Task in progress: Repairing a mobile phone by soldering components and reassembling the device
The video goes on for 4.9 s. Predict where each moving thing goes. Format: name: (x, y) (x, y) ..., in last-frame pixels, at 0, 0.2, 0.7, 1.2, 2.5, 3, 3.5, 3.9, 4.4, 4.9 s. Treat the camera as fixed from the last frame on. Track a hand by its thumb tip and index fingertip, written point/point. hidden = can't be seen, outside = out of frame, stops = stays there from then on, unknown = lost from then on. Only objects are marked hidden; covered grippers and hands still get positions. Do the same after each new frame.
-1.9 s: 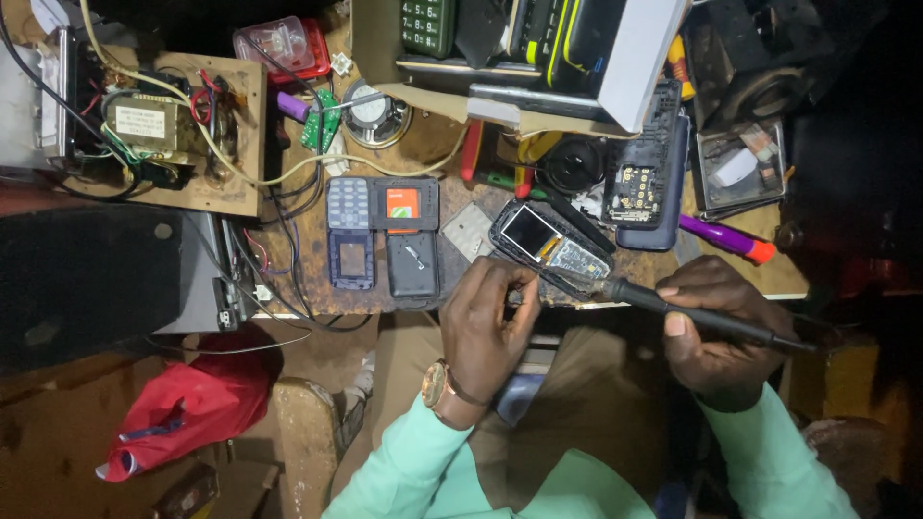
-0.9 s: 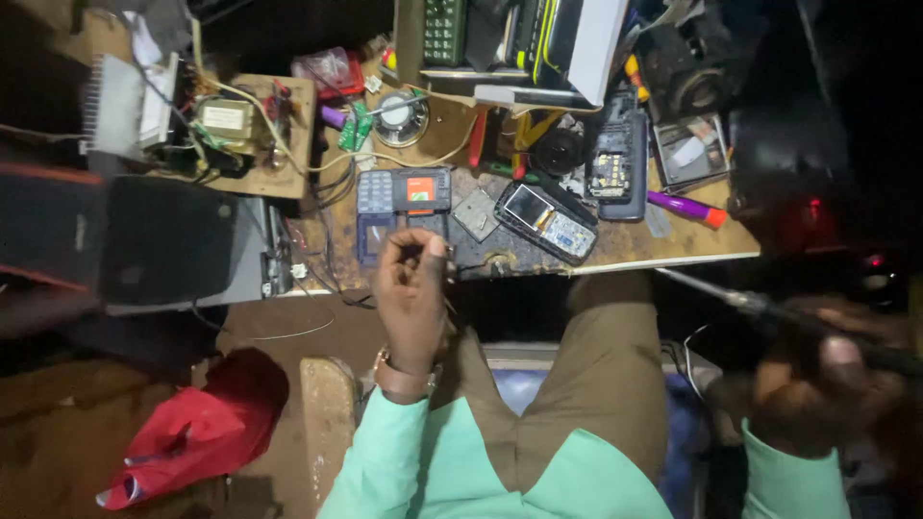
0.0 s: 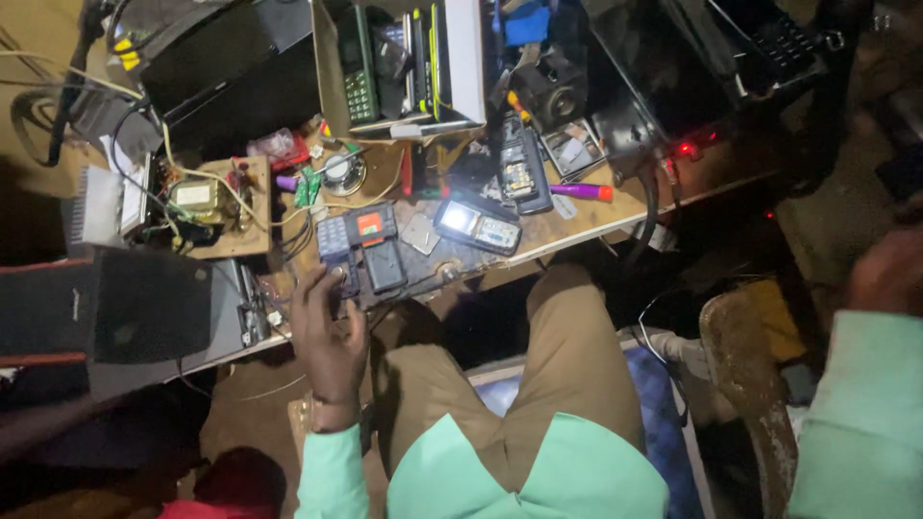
opened phone with screen and exposed circuit board: (477, 228) (477, 228) (477, 228) (477, 228) (469, 234) (471, 270) (484, 418) (511, 510) outside outside
left hand: (347, 303)/(338, 275) (352, 314)/(350, 288) (343, 330)/(343, 305) (379, 341)/(378, 313) (421, 252)/(409, 241) (447, 282)/(428, 256) (459, 429)/(442, 344) outside/(517, 446) (476, 505)/(523, 470) outside/(531, 499)
right hand: (892, 261)/(908, 250) (903, 310)/(916, 299) (845, 281)/(853, 266) (580, 246)/(594, 219) (490, 252)/(499, 227) (479, 309)/(503, 291) (502, 357)/(487, 340) (478, 419)/(448, 421) (492, 468)/(485, 467) (497, 505)/(490, 505)

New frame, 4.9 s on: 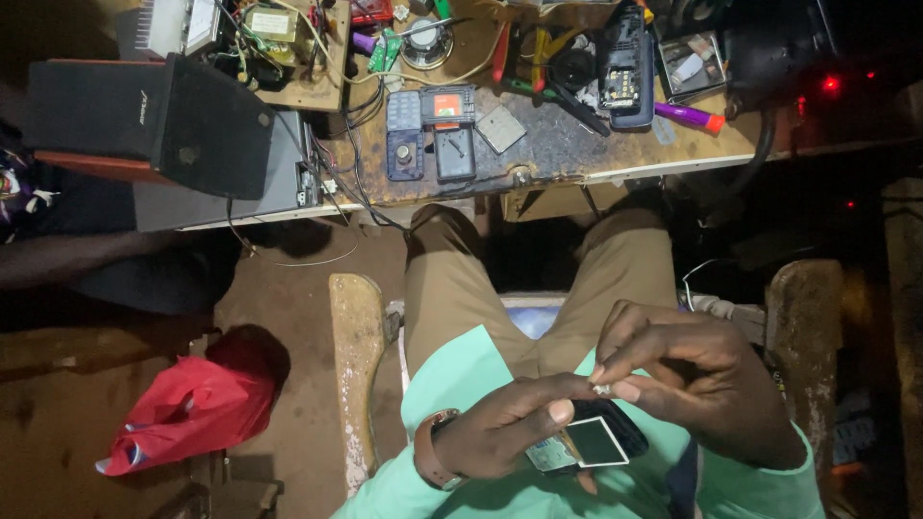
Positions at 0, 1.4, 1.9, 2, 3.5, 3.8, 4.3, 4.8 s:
opened phone with screen and exposed circuit board: (584, 440) (549, 364) (494, 292) (494, 273) (537, 141) (532, 142) (523, 142) (523, 142)
small keypad circuit board: (620, 87) (620, 87) (620, 87) (620, 87) (620, 87) (620, 87) (620, 87) (648, 95)
dark blue phone back cover: (640, 97) (640, 97) (640, 97) (640, 97) (640, 97) (640, 97) (640, 97) (658, 104)
left hand: (567, 414)/(617, 398) (534, 340)/(568, 303) (507, 283)/(503, 252) (522, 277)/(500, 232) (544, 158)/(552, 107) (531, 164)/(543, 95) (550, 169)/(552, 104) (629, 126)/(636, 94)
right hand: (611, 386)/(598, 387) (634, 278)/(613, 264) (636, 176)/(632, 170) (637, 163)/(635, 156) (672, 108)/(673, 89) (658, 103)/(665, 90) (659, 107)/(662, 101) (686, 123)/(686, 119)

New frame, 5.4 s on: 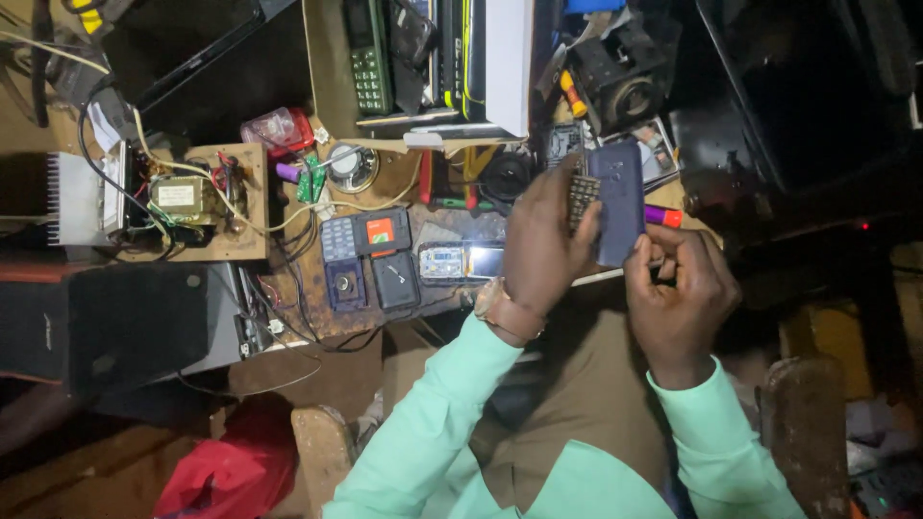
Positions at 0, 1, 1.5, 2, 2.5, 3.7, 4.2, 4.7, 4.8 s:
small keypad circuit board: (583, 200) outside outside outside outside outside (532, 415) (575, 245) (577, 249)
left hand: (602, 210)/(578, 158) outside outside outside outside outside (509, 445)/(494, 391) (461, 298)/(453, 246) (463, 294)/(454, 245)
right hand: (652, 236)/(650, 232) (571, 504)/(601, 468) outside outside outside (589, 455)/(602, 410) (545, 416)/(556, 389) (587, 246)/(589, 228) (588, 246)/(595, 226)

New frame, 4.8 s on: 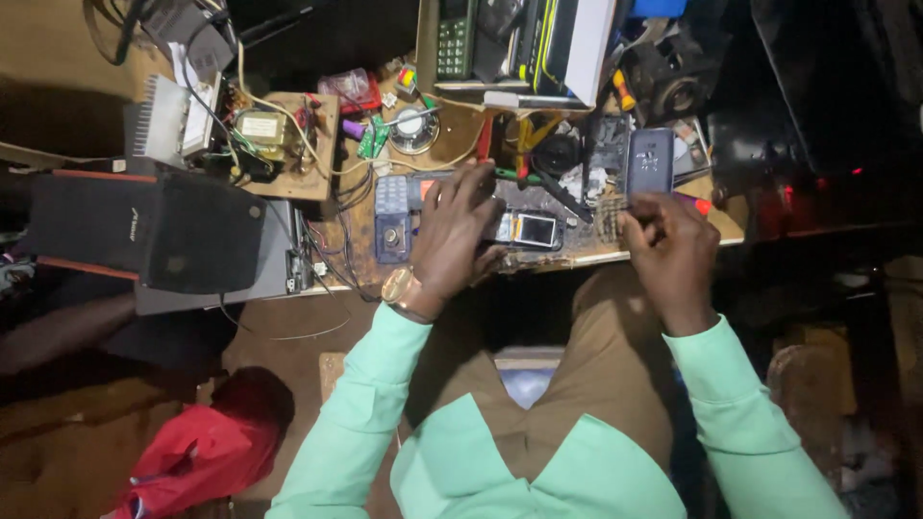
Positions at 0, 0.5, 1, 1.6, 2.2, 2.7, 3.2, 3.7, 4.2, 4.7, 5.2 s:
opened phone with screen and exposed circuit board: (519, 228) (545, 338) (520, 425) (566, 476) (507, 433) (489, 418) (505, 437) (508, 490) (502, 510) outside (502, 512)
black tweezers: (567, 199) (567, 199) (567, 199) (567, 199) hidden hidden (608, 341) (584, 468) (577, 494) (574, 495) (569, 508)
left hand: (501, 254)/(499, 206) (555, 387)/(525, 329) (521, 432)/(493, 367) (470, 449)/(470, 400) (510, 422)/(525, 401) (456, 391)/(511, 388) (502, 448)/(493, 410) (484, 470)/(539, 431) (480, 503)/(526, 466) (475, 515)/(527, 469) (480, 505)/(528, 460)
right hand: (623, 218)/(632, 199) (598, 331)/(588, 308) (551, 414)/(542, 376) (602, 431)/(577, 431) (560, 219)/(577, 215) (570, 192)/(578, 188) (593, 348)/(580, 327) (582, 473)/(590, 469) (578, 511)/(582, 493) (568, 512)/(579, 501) outside/(576, 513)

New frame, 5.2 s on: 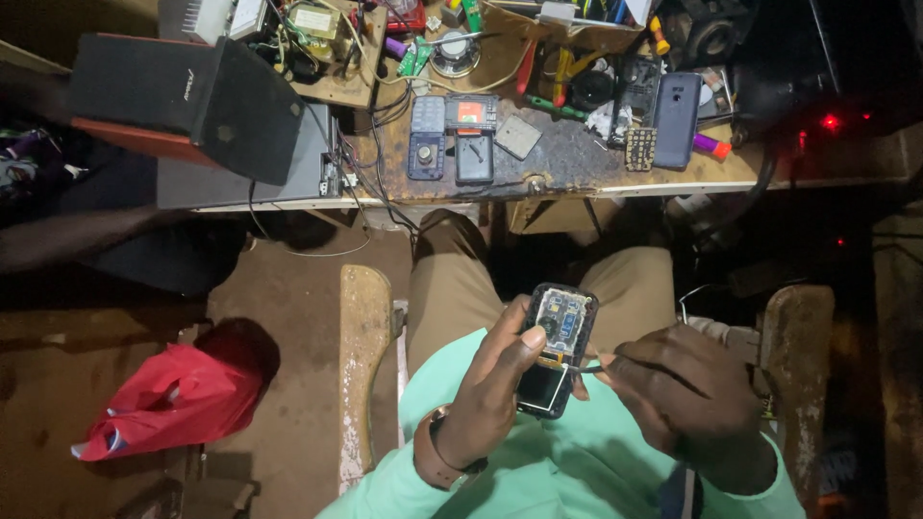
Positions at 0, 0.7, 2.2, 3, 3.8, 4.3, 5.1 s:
black tweezers: (606, 366) (620, 337) (617, 361) (619, 358) (632, 358) (625, 319) (621, 313)
left hand: (541, 330)/(576, 315) (547, 325)/(587, 320) (556, 318)/(596, 321) (555, 324)/(589, 325) (553, 319)/(594, 331) (554, 324)/(583, 315) (546, 316)/(575, 297)
right hand: (604, 371)/(616, 365) (625, 342)/(633, 338) (623, 366)/(633, 361) (620, 361)/(639, 367) (623, 358)/(634, 317) (605, 329)/(607, 321) (589, 314)/(590, 319)

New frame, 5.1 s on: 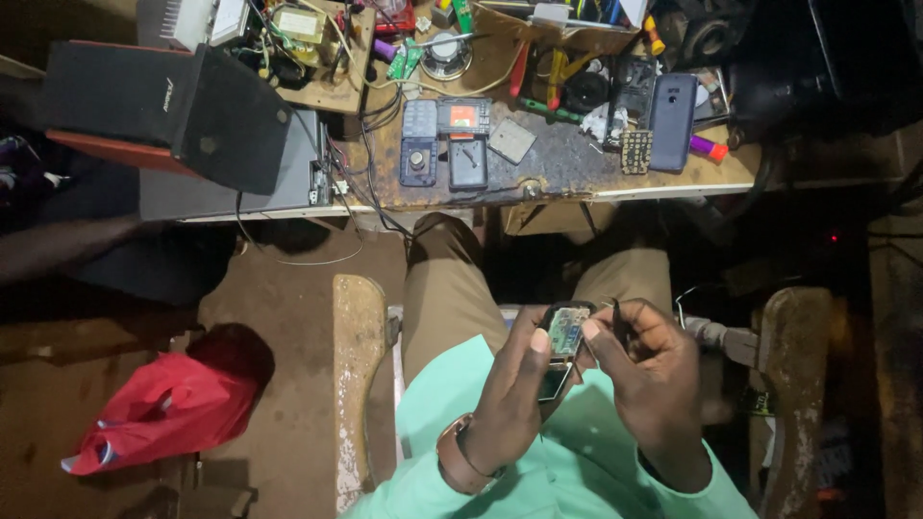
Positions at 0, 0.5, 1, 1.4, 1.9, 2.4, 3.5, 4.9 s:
opened phone with screen and exposed circuit board: (560, 353) (566, 358) (570, 273) (556, 288) (579, 309) stops
black tweezers: (619, 320) (618, 302) (654, 303) (629, 344) (627, 349) (619, 350) (614, 358) (607, 368)
left hand: (543, 330)/(572, 306) (552, 308)/(583, 296) (562, 317)/(573, 296) (543, 298)/(568, 272) (544, 311)/(581, 291) (553, 313)/(584, 297) (579, 352)/(568, 316) (548, 308)/(579, 289)
right hand: (586, 321)/(587, 326) (587, 314)/(579, 309) (621, 315)/(627, 303) (632, 353)/(625, 339) (641, 354)/(631, 344) (633, 354)/(624, 348) (633, 365)/(625, 353) (612, 386)/(604, 367)

